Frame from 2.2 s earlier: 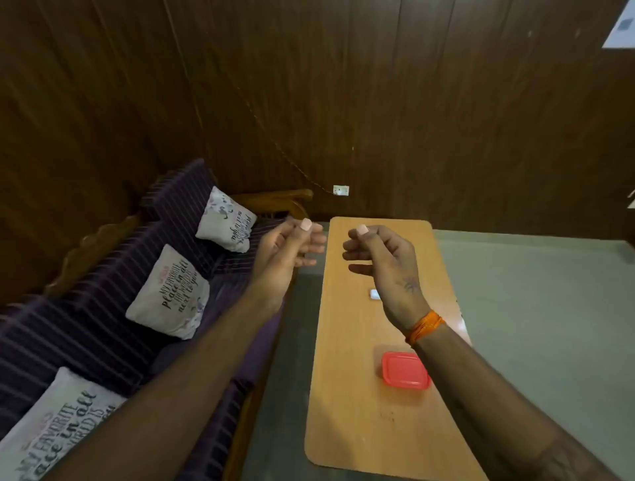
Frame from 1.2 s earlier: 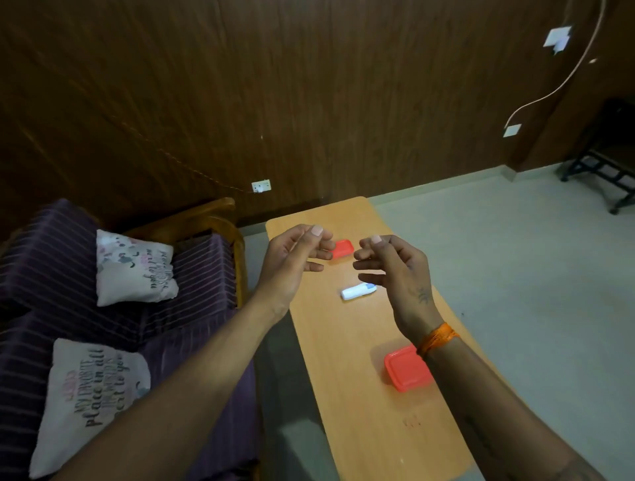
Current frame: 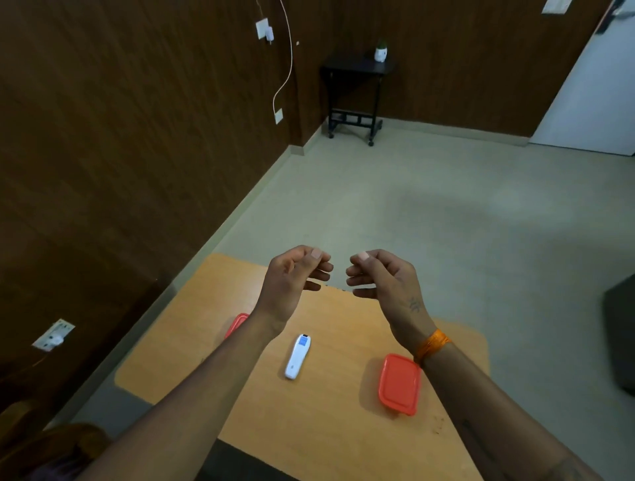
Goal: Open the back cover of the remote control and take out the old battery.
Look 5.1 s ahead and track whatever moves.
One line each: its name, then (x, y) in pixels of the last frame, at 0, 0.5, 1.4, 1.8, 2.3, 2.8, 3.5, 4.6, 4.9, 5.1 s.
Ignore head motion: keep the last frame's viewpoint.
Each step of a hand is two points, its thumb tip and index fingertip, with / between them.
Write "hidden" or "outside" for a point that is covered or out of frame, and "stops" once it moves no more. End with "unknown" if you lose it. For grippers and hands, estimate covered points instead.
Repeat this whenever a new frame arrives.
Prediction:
white remote control: (298, 356) (298, 356) (298, 356) (298, 356) (298, 356) (298, 356) (286, 377) (278, 396) stops
white battery cover: (293, 369) (293, 369) (293, 369) (293, 369) (293, 369) (293, 369) (283, 392) (272, 416) stops
left hand: (313, 249)/(327, 259) (305, 243)/(318, 255) (275, 291)/(283, 299) (273, 333)/(279, 337) (266, 367)/(271, 369) (282, 361)/(288, 358) (279, 376)/(282, 376) (273, 401)/(276, 396) (271, 393)/(274, 396) (272, 394)/(274, 396)
right hand: (363, 254)/(353, 265) (362, 254)/(350, 262) (307, 304)/(302, 307) (309, 343)/(306, 346) (300, 376)/(298, 377) (298, 362)/(302, 369) (282, 389)/(288, 383) (275, 403)/(273, 403) (274, 403)/(272, 404) (271, 405)/(282, 398)

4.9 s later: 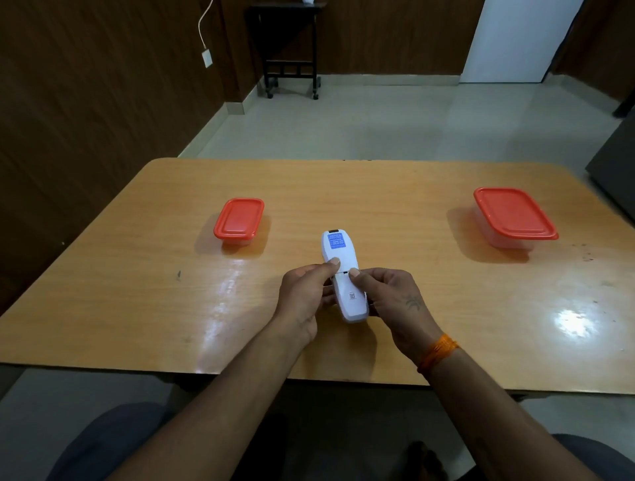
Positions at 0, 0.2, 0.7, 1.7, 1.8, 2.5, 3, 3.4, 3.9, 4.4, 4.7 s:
white remote control: (343, 275) (341, 275) (345, 270) (348, 285) (348, 286) (352, 286) (353, 286) (348, 285) stops
white battery cover: (351, 298) (350, 299) (376, 273) (415, 282) stops
left hand: (337, 263)/(342, 269) (339, 266)/(340, 272) (343, 263)/(343, 269) (346, 276)/(335, 283) (345, 276)/(336, 283) (346, 292)/(346, 288) (351, 290)/(347, 282) (338, 289)/(341, 279) (343, 296)/(335, 300) (337, 289)/(338, 294) (331, 291)/(337, 296)
right hand: (352, 270)/(346, 279) (347, 276)/(359, 266) (368, 270)/(384, 259) (365, 295)/(363, 293) (365, 294)/(362, 290) (354, 308)/(358, 286) (349, 309)/(356, 289) (358, 297)/(355, 286) (355, 291)/(361, 290) (357, 301)/(344, 293) (353, 306)/(354, 304)

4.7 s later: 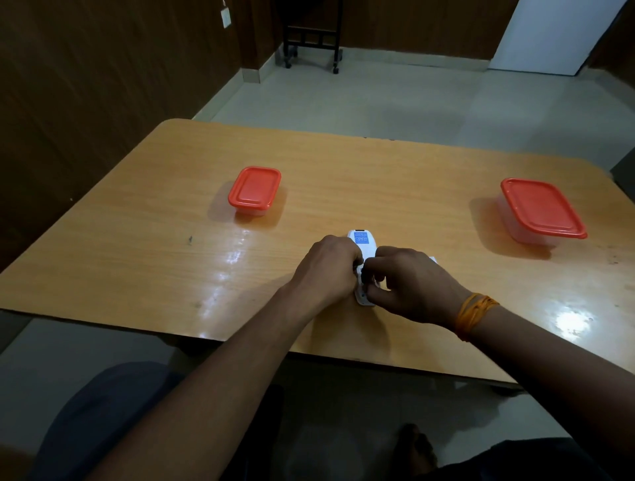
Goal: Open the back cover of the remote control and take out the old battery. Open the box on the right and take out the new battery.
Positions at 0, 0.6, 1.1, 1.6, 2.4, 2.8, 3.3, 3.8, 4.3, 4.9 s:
red battery: hidden hidden hidden (442, 265) (497, 305) (500, 308) stops
large clear plastic box: (536, 224) (536, 224) (536, 224) (536, 224) (536, 224) (536, 224) (536, 224) (536, 224) (511, 239) (498, 243)
large red lid: (543, 208) (543, 208) (543, 208) (543, 208) (543, 208) (543, 208) (543, 208) (545, 209) (530, 218) (536, 221)
left hand: (346, 270)/(351, 276) (348, 268)/(352, 272) (346, 267)/(357, 269) (383, 278)/(387, 273) (470, 297)/(467, 296) (481, 294)/(470, 288) (546, 265)/(519, 226) (550, 247)/(526, 209) (544, 261)/(483, 191) (535, 251)/(485, 200)
right hand: (368, 286)/(369, 285) (367, 280)/(362, 276) (374, 280)/(368, 280) (447, 267)/(443, 267) (497, 306)/(503, 313) (503, 295)/(510, 305) (561, 248)/(576, 242) (562, 255)/(573, 229) (536, 243)/(551, 240) (533, 234)/(521, 222)

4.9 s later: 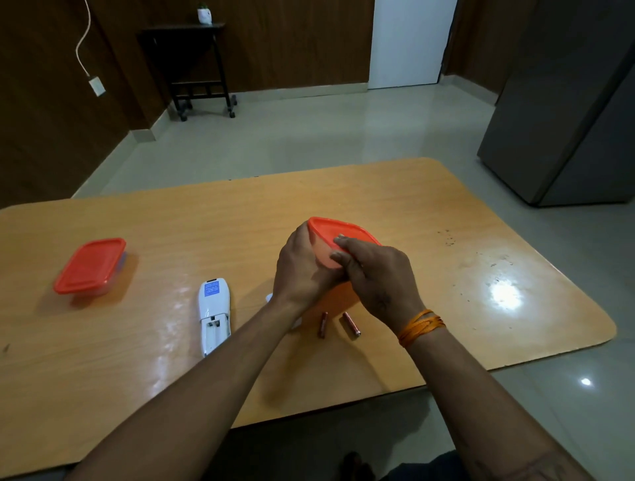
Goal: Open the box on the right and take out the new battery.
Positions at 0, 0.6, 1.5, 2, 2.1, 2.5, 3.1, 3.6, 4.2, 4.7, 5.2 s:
red battery: (323, 324) (323, 324) (323, 324) (323, 324) (323, 324) (325, 319) (318, 258) hidden hidden (317, 258) hidden
red battery: (351, 324) (351, 324) (351, 324) (351, 324) (351, 324) (347, 319) (343, 240) hidden hidden (352, 252) hidden
large clear plastic box: (335, 260) (325, 254) (326, 245) (326, 252) stops
large red lid: (342, 235) (331, 230) (406, 263) (399, 277) (399, 277) (399, 277) (399, 277) (399, 277) (399, 277) (407, 278) (411, 213)
left hand: (357, 262)/(314, 222) (343, 264)/(307, 222) (324, 274)/(295, 233) (303, 273)/(277, 233) (307, 277)/(296, 247) (333, 312)/(318, 317) (319, 258)/(311, 273) (311, 249)/(311, 246) (359, 265)/(363, 270) (402, 291)/(377, 276) (340, 225)/(347, 241)
right hand: (339, 250)/(339, 238) (351, 247)/(350, 234) (442, 237)/(437, 249) (420, 248)/(430, 248) (401, 251)/(410, 247) (345, 321)/(359, 319) (341, 244)/(352, 257) (346, 237)/(343, 237) (404, 257)/(409, 264) (421, 277)/(444, 282) (431, 224)/(434, 218)

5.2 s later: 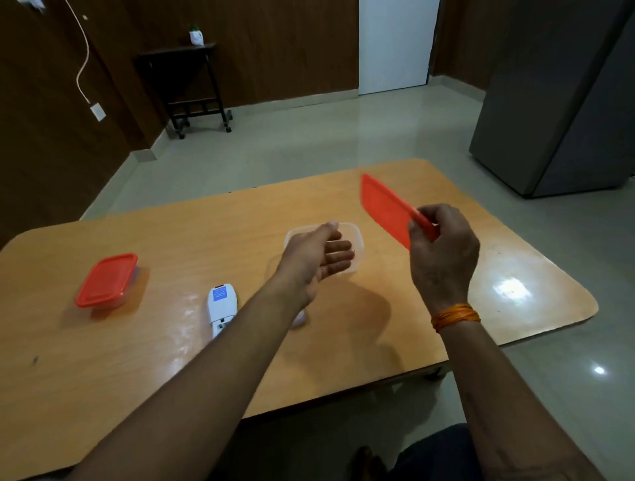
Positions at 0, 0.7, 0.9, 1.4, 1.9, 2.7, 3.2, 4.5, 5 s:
large clear plastic box: (325, 247) (325, 247) (325, 247) (325, 247) (320, 256) (321, 266) (318, 263) (358, 258) (389, 204)
large red lid: (395, 211) (328, 240) (331, 235) (325, 243) (324, 245) (325, 261) (320, 258) (357, 252) (387, 197)
left hand: (334, 227)/(342, 241) (296, 222)/(295, 230) (295, 234)/(292, 236) (292, 240)/(286, 242) (284, 233)/(284, 246) (303, 232)/(296, 257) (296, 226)/(305, 254) (328, 261)/(325, 268) (367, 213)/(367, 210)
right hand: (415, 220)/(418, 214) (367, 234)/(371, 234) (367, 227)/(372, 228) (357, 238)/(364, 240) (356, 242)/(360, 253) (350, 223)/(353, 255) (342, 226)/(336, 255) (386, 230)/(387, 253) (412, 207)/(410, 197)

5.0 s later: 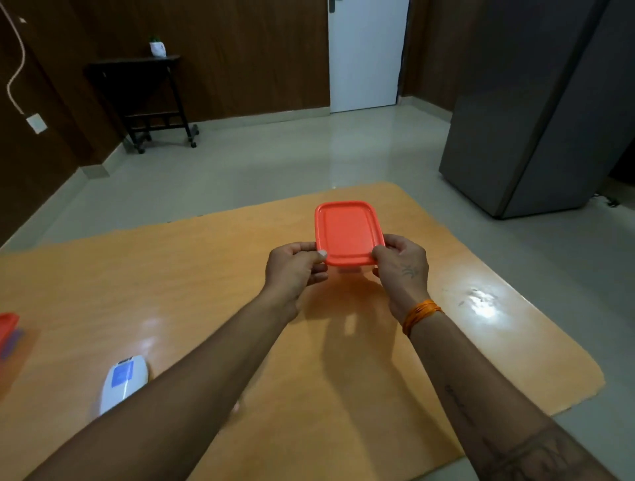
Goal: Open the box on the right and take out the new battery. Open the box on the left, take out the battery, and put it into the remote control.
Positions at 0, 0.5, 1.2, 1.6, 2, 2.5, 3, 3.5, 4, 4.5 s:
large clear plastic box: (349, 243) (381, 202) (380, 193) (380, 193) (380, 193) (380, 193) (380, 193) (380, 193) (380, 193) hidden
large red lid: (348, 233) (380, 192) (380, 182) (380, 182) (380, 182) (380, 182) (380, 182) (380, 182) (380, 182) hidden
small clear plastic box: (8, 342) (8, 342) (8, 342) (8, 342) (8, 342) (8, 342) (7, 366) outside outside outside
small red lid: (6, 328) (6, 328) (6, 328) (6, 328) (6, 328) (6, 328) (6, 346) outside outside outside
left hand: (321, 257)/(321, 252) (374, 204)/(369, 206) (359, 197)/(354, 193) (283, 249)/(291, 243) (40, 369)/(62, 353) outside outside outside outside outside
right hand: (375, 249)/(373, 235) (408, 195)/(403, 191) (420, 202)/(424, 194) (336, 241)/(332, 234) (121, 347)/(114, 342) outside outside outside outside outside

